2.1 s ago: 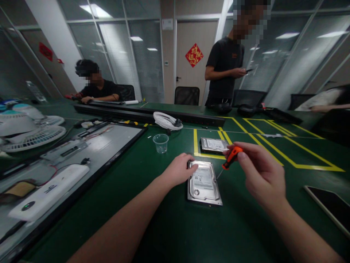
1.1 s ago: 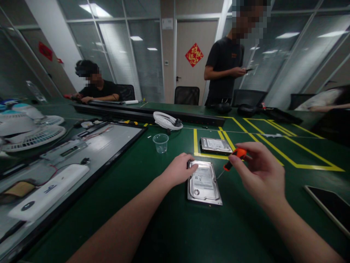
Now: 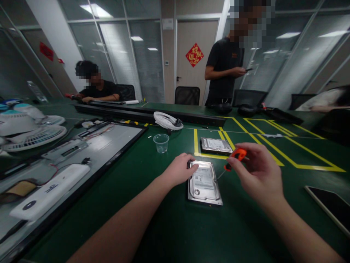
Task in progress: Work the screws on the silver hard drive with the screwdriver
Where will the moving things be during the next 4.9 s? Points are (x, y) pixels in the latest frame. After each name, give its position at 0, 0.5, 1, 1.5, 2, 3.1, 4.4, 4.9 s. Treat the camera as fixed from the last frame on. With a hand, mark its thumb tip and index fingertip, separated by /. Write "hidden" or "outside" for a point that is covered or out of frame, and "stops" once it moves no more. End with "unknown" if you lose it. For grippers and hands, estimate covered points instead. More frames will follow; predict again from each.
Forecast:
right hand: (228, 158)/(234, 146) (236, 155)/(233, 143) (240, 154)/(233, 143) (233, 156)/(235, 146) (232, 157)/(235, 145) (237, 156)/(232, 144) (239, 156)/(234, 144) (240, 154)/(234, 143)

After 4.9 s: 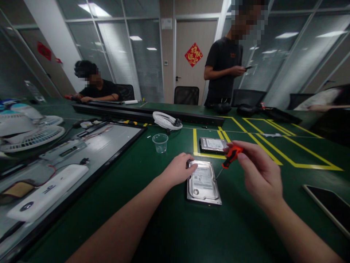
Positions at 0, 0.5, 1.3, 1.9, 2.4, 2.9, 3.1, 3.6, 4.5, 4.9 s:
right hand: (238, 153)/(233, 142) (229, 156)/(234, 144) (242, 153)/(233, 143) (240, 152)/(232, 143) (233, 154)/(234, 144) (230, 156)/(233, 144) (239, 153)/(233, 143) (232, 156)/(234, 144) (241, 153)/(233, 144) (230, 156)/(233, 146)

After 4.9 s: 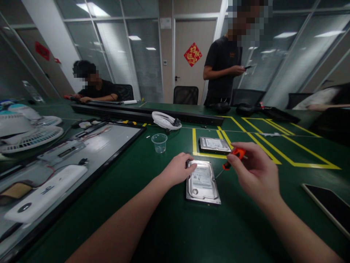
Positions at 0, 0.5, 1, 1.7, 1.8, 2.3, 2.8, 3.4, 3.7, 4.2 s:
right hand: (229, 155)/(231, 145) (229, 157)/(231, 144) (237, 152)/(232, 143) (237, 152)/(232, 142) (232, 154)/(232, 144) (235, 153)/(232, 143) (234, 154)/(230, 142) (234, 153)/(231, 143) (238, 152)/(231, 143) (239, 152)/(231, 143)

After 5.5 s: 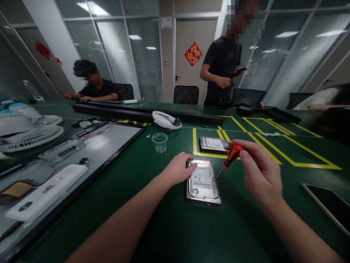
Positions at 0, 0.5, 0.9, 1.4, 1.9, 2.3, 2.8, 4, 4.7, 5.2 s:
right hand: (240, 151)/(232, 142) (233, 153)/(232, 143) (230, 155)/(232, 142) (235, 153)/(233, 142) (242, 151)/(233, 141) (229, 155)/(231, 142) (234, 154)/(232, 141) (240, 152)/(232, 142) (239, 153)/(232, 144) (232, 154)/(231, 142)

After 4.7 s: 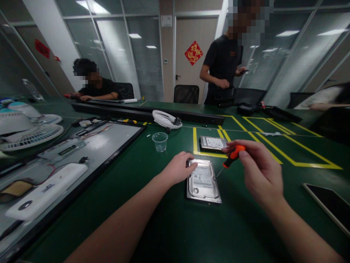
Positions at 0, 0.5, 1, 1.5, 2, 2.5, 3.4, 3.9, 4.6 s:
right hand: (241, 152)/(233, 143) (234, 153)/(232, 141) (235, 153)/(233, 142) (240, 152)/(234, 143) (244, 150)/(234, 141) (231, 153)/(236, 145) (242, 151)/(234, 142) (232, 153)/(234, 143) (231, 153)/(234, 144)

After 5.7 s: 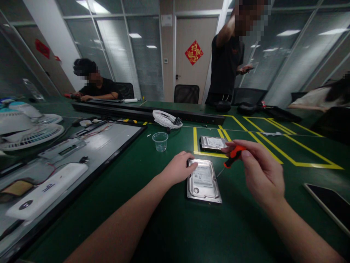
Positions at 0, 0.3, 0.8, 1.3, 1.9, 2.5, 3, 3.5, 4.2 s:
right hand: (241, 151)/(234, 142) (239, 151)/(233, 140) (230, 152)/(236, 144) (244, 151)/(234, 140) (231, 154)/(234, 143) (231, 154)/(233, 144) (242, 151)/(233, 139) (230, 155)/(236, 144) (237, 152)/(234, 140)

